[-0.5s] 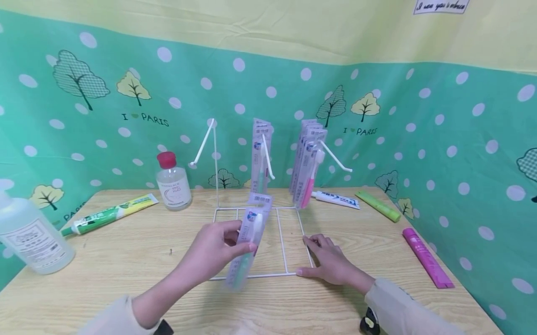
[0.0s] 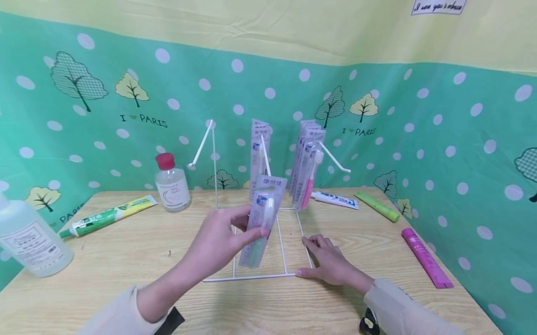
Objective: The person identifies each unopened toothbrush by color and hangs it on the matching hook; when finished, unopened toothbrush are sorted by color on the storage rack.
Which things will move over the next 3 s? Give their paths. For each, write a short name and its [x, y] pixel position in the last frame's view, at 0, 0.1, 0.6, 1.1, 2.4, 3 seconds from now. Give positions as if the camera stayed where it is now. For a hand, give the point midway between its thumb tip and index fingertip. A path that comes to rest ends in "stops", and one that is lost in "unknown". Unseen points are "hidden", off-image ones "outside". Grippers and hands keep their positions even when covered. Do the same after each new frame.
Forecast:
packaged green toothbrush: [261, 223] [263, 221] [264, 219] [266, 210] [260, 174] [260, 171]
left hand: [264, 228] [265, 224] [268, 221] [267, 208] [259, 174] [257, 181]

